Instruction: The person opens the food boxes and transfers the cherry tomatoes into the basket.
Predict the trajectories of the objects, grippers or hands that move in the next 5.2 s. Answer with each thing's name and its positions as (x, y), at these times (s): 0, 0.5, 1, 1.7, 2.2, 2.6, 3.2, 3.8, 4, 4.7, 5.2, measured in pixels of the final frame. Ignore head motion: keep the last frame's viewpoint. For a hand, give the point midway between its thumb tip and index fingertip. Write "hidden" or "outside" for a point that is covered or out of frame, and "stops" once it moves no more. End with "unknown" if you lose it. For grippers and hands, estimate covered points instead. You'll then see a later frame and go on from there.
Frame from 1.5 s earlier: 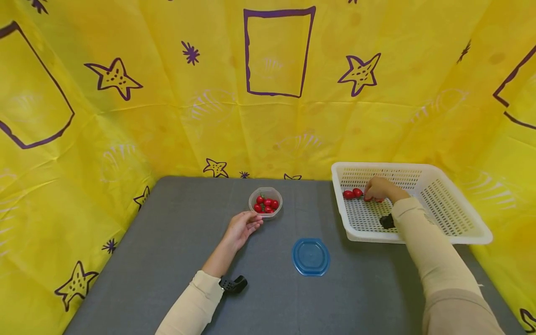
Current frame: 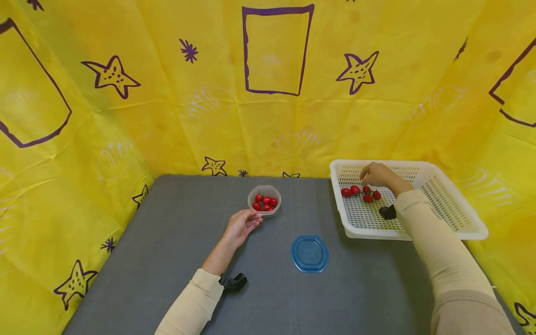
right hand: (360, 182) (333, 171) (302, 173) (268, 186) (255, 194) (255, 199) (253, 204) (253, 207) stops

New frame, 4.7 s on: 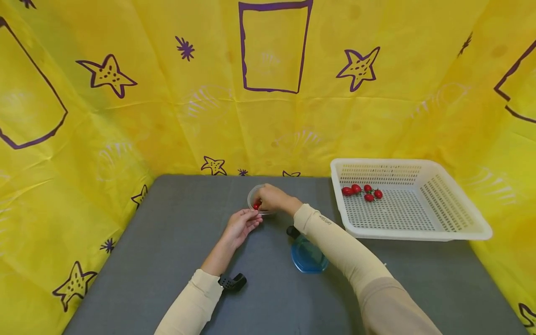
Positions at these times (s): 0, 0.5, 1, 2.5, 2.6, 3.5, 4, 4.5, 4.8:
red cherry tomato: (259, 201) (258, 202) (259, 198) (290, 175) (294, 173) (330, 165) (345, 170) (346, 181) (346, 186)
right hand: (253, 209) (252, 209) (253, 204) (286, 180) (290, 179) (328, 168) (343, 173) (347, 186) (349, 195)

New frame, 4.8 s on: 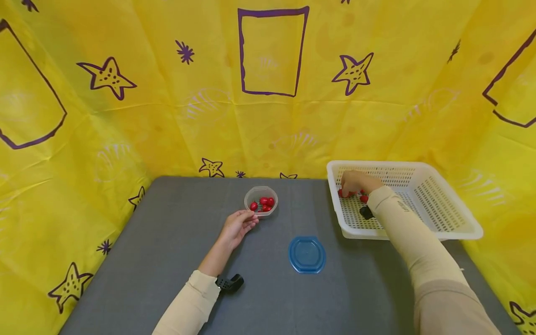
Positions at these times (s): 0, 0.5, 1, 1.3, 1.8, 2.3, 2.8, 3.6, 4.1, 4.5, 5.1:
red cherry tomato: (342, 187) (343, 196) (344, 204) stops
right hand: (345, 196) (343, 204) (343, 204) (345, 200) (341, 185) (320, 169) (292, 173) (264, 193) (251, 199) (248, 205) (249, 210)

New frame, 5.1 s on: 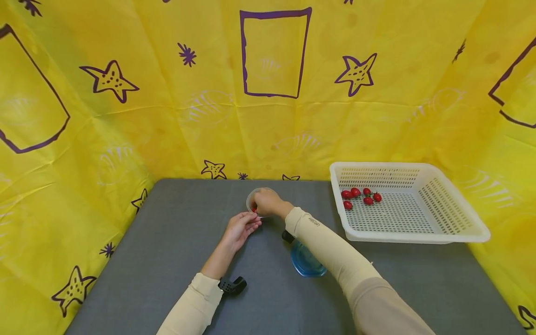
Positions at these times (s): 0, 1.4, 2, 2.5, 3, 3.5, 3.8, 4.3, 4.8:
red cherry tomato: (255, 209) (255, 208) (255, 207) (255, 207) (263, 193) (282, 182) (299, 176) (320, 172) (345, 174)
right hand: (252, 212) (251, 209) (250, 212) (250, 210) (259, 199) (278, 187) (293, 180) (316, 175) (341, 177)

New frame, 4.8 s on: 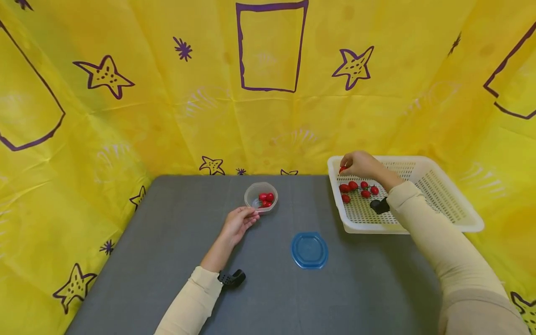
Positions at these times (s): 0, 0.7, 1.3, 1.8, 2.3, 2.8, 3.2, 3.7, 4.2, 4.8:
red cherry tomato: (343, 168) (355, 183) hidden hidden (358, 201) stops
right hand: (339, 172) (354, 189) (353, 199) (355, 201) (357, 199) (357, 191) (352, 178) (336, 168) (307, 166) (279, 176)

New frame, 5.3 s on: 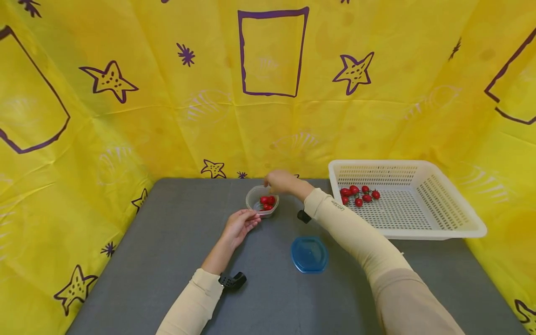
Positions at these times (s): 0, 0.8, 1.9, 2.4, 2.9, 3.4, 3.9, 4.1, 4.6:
red cherry tomato: (271, 200) hidden hidden (268, 196) (271, 192) (276, 187) (283, 181) (286, 179) (296, 175)
right hand: (264, 190) (261, 202) (265, 204) (268, 200) (269, 197) (274, 192) (281, 185) (284, 183) (294, 180)

